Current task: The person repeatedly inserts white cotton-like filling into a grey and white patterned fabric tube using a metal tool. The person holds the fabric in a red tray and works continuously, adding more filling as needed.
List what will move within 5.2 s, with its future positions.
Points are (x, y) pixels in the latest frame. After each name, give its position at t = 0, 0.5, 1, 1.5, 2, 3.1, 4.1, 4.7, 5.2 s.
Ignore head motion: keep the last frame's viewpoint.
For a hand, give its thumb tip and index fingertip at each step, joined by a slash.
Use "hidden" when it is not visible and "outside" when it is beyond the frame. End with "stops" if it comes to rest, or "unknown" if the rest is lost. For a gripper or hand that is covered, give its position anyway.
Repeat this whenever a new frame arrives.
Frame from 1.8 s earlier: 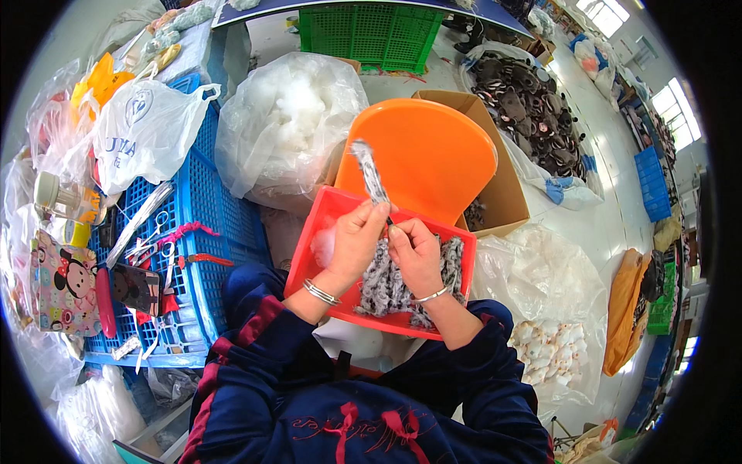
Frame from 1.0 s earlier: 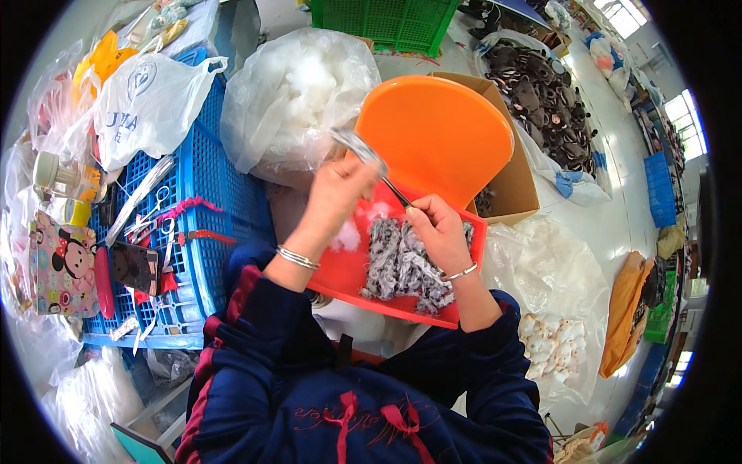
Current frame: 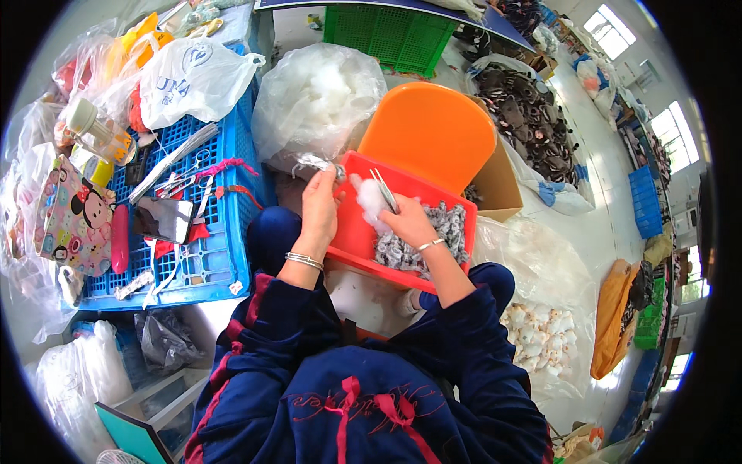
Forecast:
grey and white furry fabric tube: (319, 165) (343, 194) (364, 195) (366, 168) (338, 160) (363, 165) (375, 169) (379, 170) (387, 183)
metal tweezers: (385, 191) (391, 253) (426, 258) (424, 218) (399, 225) (417, 215) (417, 221) (423, 222) (414, 217)
wad of white cotton filling: (371, 202) (374, 258) (386, 267) (364, 237) (317, 242) (335, 233) (354, 225) (348, 228) (361, 217)
left hand: (332, 168)/(343, 171) (356, 195)/(366, 199) (370, 201)/(381, 208) (375, 173)/(381, 187) (346, 161)/(354, 174) (373, 172)/(382, 183) (383, 182)/(395, 192) (388, 186)/(391, 206) (399, 200)/(398, 223)
right hand: (380, 213)/(380, 211) (386, 270)/(396, 257) (405, 269)/(409, 260) (402, 239)/(397, 236) (384, 249)/(384, 246) (424, 230)/(429, 229) (431, 239)/(437, 233) (431, 232)/(438, 234) (413, 224)/(419, 228)

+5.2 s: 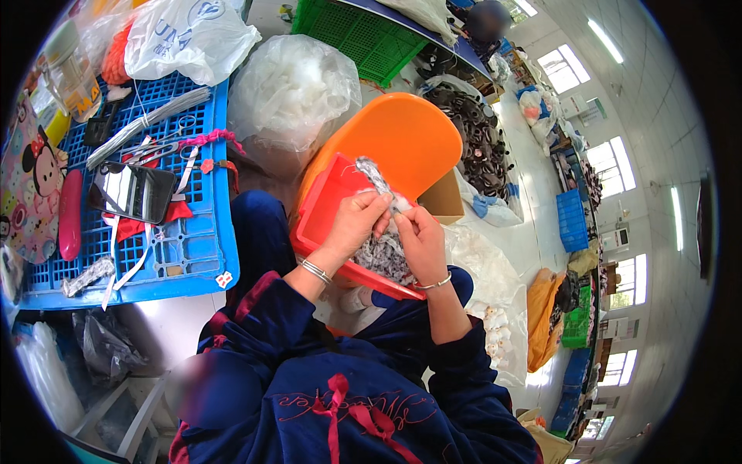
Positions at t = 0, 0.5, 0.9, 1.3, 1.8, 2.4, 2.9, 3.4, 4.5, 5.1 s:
grey and white furry fabric tube: (377, 180) (356, 169) (360, 172) (378, 187) (380, 194) (380, 193) (375, 187) (385, 215) (432, 194) (434, 200)
metal tweezers: (397, 213) (413, 214) (399, 216) (408, 219) (402, 218) (396, 210) (442, 186) (405, 172) (454, 176) (454, 190)
wad of white cotton filling: (398, 205) (386, 203) (385, 212) (397, 216) (392, 232) (388, 218) (375, 220) (376, 243) (380, 247) (348, 239)
left hand: (387, 196)/(384, 218) (369, 180)/(371, 196) (371, 183)/(372, 201) (390, 201)/(385, 221) (392, 202)/(379, 220) (388, 200)/(383, 217) (381, 190)/(388, 199) (391, 202)/(393, 222) (392, 231)/(397, 241) (387, 215)/(386, 211)
right hand: (397, 220)/(400, 223) (420, 230)/(423, 229) (410, 230)/(412, 231) (406, 227)/(409, 230) (402, 224)/(404, 229) (395, 216)/(395, 221) (421, 207)/(420, 215) (391, 194)/(388, 199) (431, 187)/(431, 195) (429, 198)/(426, 202)

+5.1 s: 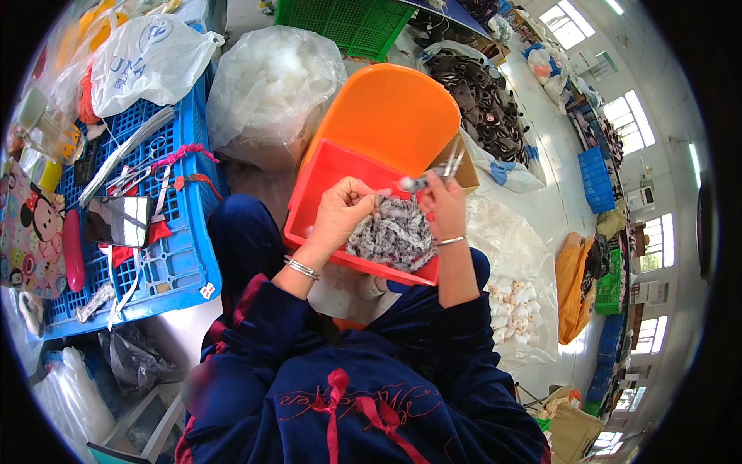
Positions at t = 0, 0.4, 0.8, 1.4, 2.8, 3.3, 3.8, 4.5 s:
grey and white furry fabric tube: (431, 176) (408, 185) (412, 193) (364, 194) (383, 213) (377, 198) (369, 199) (362, 194)
metal tweezers: (452, 162) (418, 178) (438, 178) (399, 190) (397, 220) (394, 221) (399, 212) (383, 210)
wad of white cotton filling: (336, 232) (312, 229) stops
left hand: (378, 200)/(377, 196) (384, 209)/(382, 205) (388, 209)/(391, 200) (363, 185)/(372, 180) (378, 206)/(391, 207) (372, 192)/(376, 210) (362, 185)/(376, 188) (351, 179)/(370, 179)
right hand: (425, 176)/(423, 180) (400, 193)/(398, 199) (413, 191)/(411, 195) (410, 210)/(404, 214) (410, 229)/(413, 225) (398, 231)/(400, 231) (412, 230)/(417, 225) (391, 232)/(397, 227)

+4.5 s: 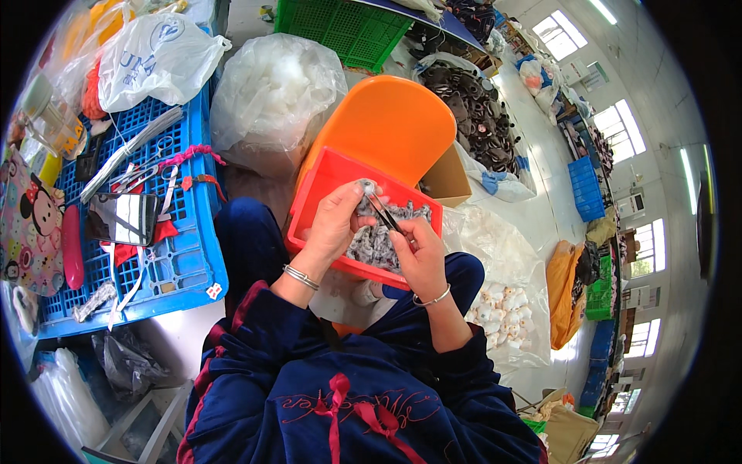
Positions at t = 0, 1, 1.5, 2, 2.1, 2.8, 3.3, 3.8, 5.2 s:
grey and white furry fabric tube: (366, 200) (378, 204) (373, 199) (389, 218) (390, 219) (465, 210) hidden hidden hidden
grey and white furry fabric tube: hidden hidden hidden hidden hidden hidden (357, 227) (357, 227) (379, 164)
metal tweezers: (386, 216) (398, 219) (381, 215) (404, 202) (407, 200) (508, 188) (493, 166) (348, 221) (414, 159)
left hand: (356, 185)/(374, 186) (375, 198)/(378, 215) (368, 192)/(376, 205) (385, 212)/(386, 227) (386, 214)/(386, 230) (378, 217)/(382, 222) (373, 122)/(378, 126) (359, 134)/(360, 139) (364, 153)/(369, 156)
right hand: (393, 236)/(399, 232) (410, 233)/(412, 233) (390, 233)/(388, 236) (398, 216)/(402, 214) (401, 214)/(407, 216) (493, 191)/(490, 198) (481, 167)/(475, 169) (366, 227)/(359, 220) (408, 176)/(402, 179)

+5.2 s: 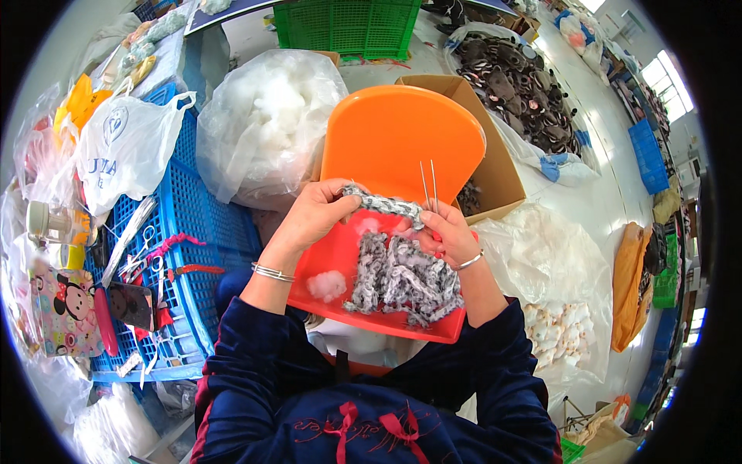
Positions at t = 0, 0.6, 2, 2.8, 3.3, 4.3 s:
grey and white furry fabric tube: (384, 204) (385, 196) (351, 183) (356, 182) (363, 189) (355, 175)
metal tweezers: (430, 189) (400, 219) (401, 221) (400, 225) (400, 227) (382, 218)
left hand: (357, 199)/(366, 199) (394, 222)/(396, 235) (366, 208)/(375, 200) (369, 207)/(368, 218) (373, 213)/(372, 224) (363, 198)/(370, 205)
right hand: (424, 214)/(417, 218) (397, 243)/(405, 235) (417, 232)/(422, 231) unknown

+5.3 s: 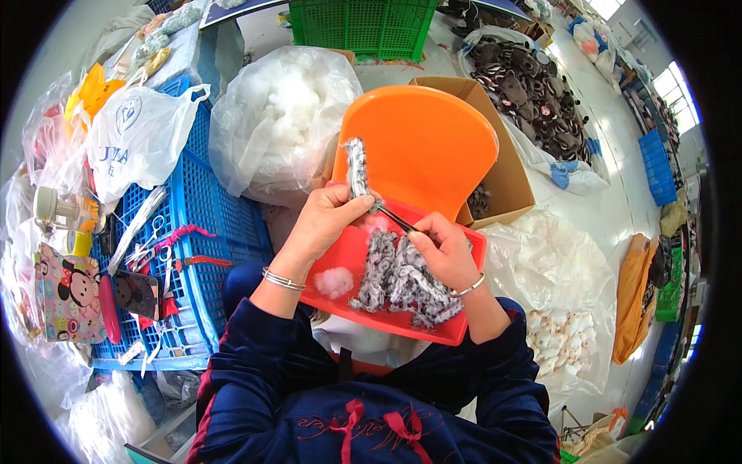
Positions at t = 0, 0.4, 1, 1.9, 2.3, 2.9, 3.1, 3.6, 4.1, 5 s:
grey and white furry fabric tube: (358, 171) (362, 176) (365, 186) (366, 178) (372, 196) (373, 181) (372, 178) (360, 163) (363, 170) (347, 177)
metal tweezers: (395, 218) (399, 225) (401, 225) (404, 228) (404, 229) (397, 220) (392, 219) (392, 216) (397, 220) (383, 235)
wad of white cotton filling: (334, 282) (334, 282) (334, 282) (334, 282) (334, 282) (334, 282) (334, 282) (334, 282) (334, 282) (358, 239)
left hand: (368, 199)/(375, 203) (374, 205)/(379, 212) (367, 198)/(378, 213) (372, 216)/(376, 217) (378, 218)/(375, 226) (384, 203)/(389, 212) (373, 195)/(387, 206) (379, 199)/(391, 206) (385, 197)/(386, 207) (342, 172)/(366, 180)
right hand: (413, 236)/(416, 236) (417, 239)/(420, 239) (420, 240)/(422, 239) (422, 239)/(427, 240) (421, 241)/(427, 241) (404, 233)/(407, 236) (402, 233)/(406, 235) (397, 230)/(398, 233) (405, 232)/(405, 234) (397, 248)/(401, 247)

